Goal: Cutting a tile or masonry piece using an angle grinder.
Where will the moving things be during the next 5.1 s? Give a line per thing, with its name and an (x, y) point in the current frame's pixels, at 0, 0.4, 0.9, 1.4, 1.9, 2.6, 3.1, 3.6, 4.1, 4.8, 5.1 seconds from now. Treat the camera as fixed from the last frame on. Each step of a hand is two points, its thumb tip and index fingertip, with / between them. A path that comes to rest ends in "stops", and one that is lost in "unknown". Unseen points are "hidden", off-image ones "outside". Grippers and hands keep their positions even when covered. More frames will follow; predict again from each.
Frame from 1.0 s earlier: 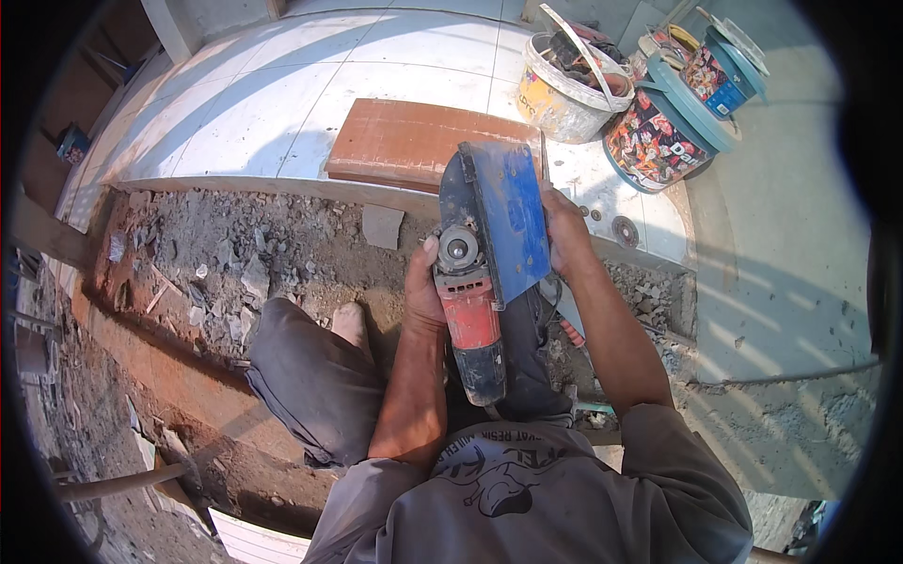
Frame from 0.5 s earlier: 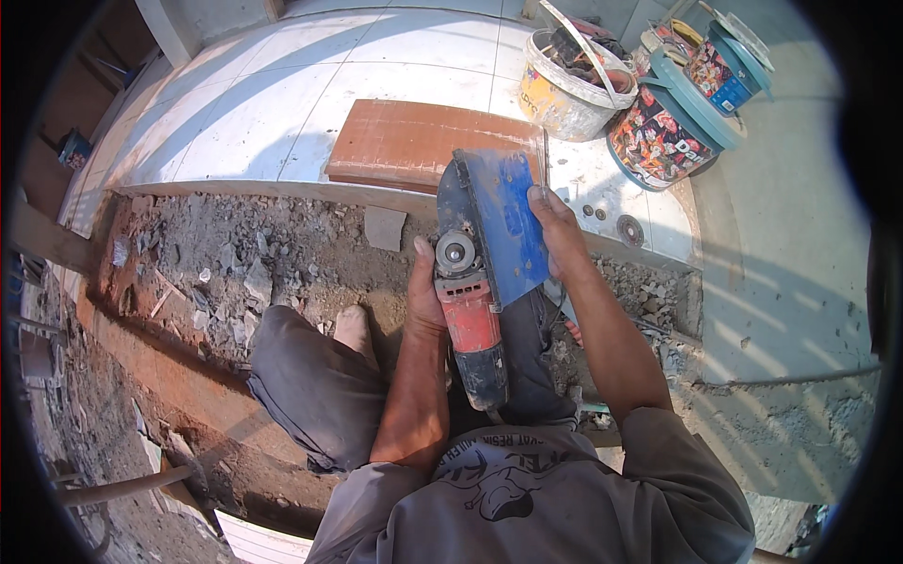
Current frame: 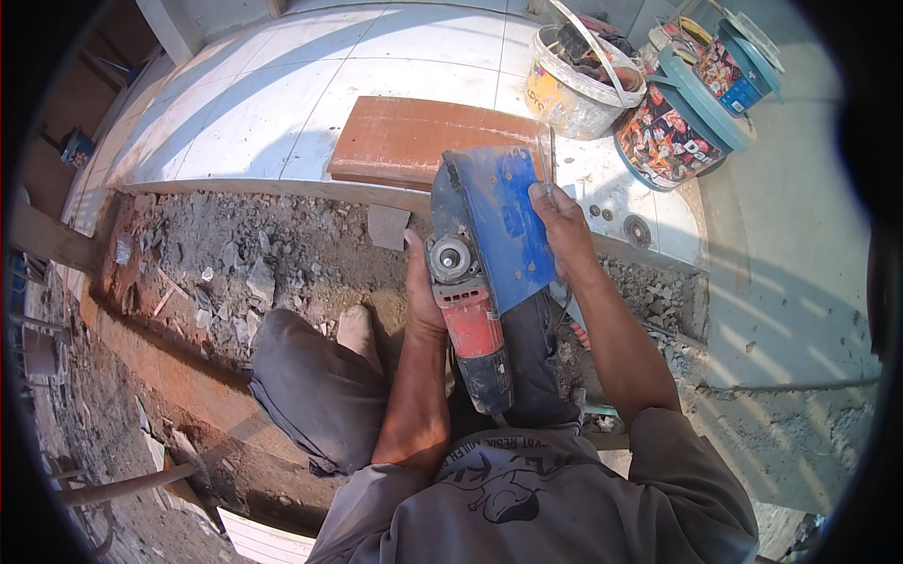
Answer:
thin metal screwdriver: (553, 158) (553, 158) (553, 158) (553, 158) (623, 194) (531, 183) (543, 150) (482, 222) (445, 215) (422, 217) (417, 220)
left hand: (401, 232)/(458, 225) (419, 223)/(462, 223) (418, 224)/(460, 225) (418, 227)/(459, 227) (413, 235)/(447, 227) (413, 237)/(441, 233) (425, 227)/(459, 228) (425, 225)/(472, 227) (434, 226)/(472, 222) (430, 227)/(467, 221) (426, 226)/(464, 221)
right hand: (533, 187)/(519, 190) (534, 185)/(521, 185) (531, 186)/(520, 186) (527, 188)/(518, 187) (607, 199)/(606, 195) (528, 196)/(534, 187) (517, 185)/(519, 178) (486, 244)/(483, 232) (474, 218)/(465, 209) (463, 213)/(460, 207) (452, 216)/(452, 206)

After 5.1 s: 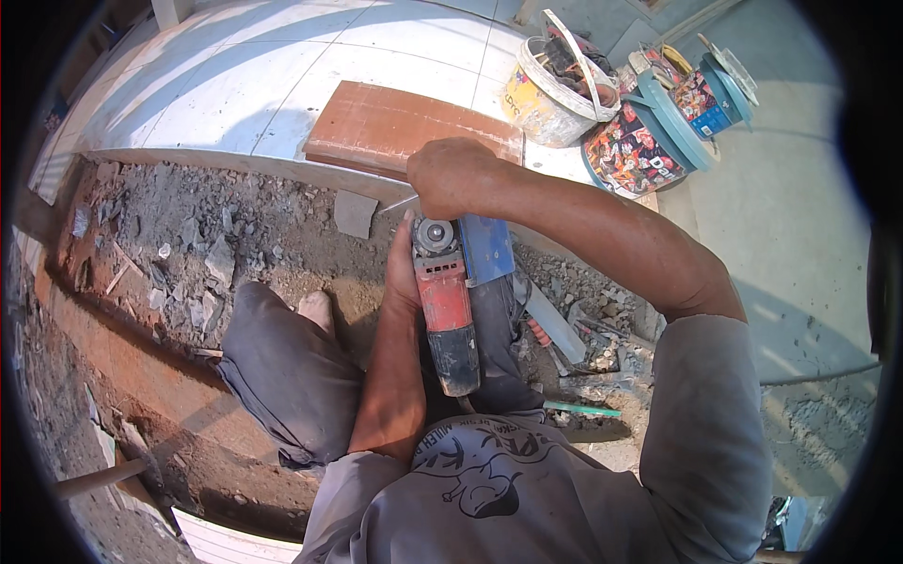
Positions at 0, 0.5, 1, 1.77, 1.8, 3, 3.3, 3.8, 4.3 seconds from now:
thin metal screwdriver: (404, 202) (396, 206) (399, 206) (391, 211) (391, 211) (409, 223) (406, 225) (414, 218) (419, 239)
right hand: (439, 202)/(438, 193) (435, 209)/(431, 198) (429, 208)/(426, 196) (426, 217)/(420, 208) (426, 217)/(420, 209) (448, 227)/(444, 214) (444, 228)/(439, 215) (454, 219)/(443, 203) (458, 244)/(452, 217)

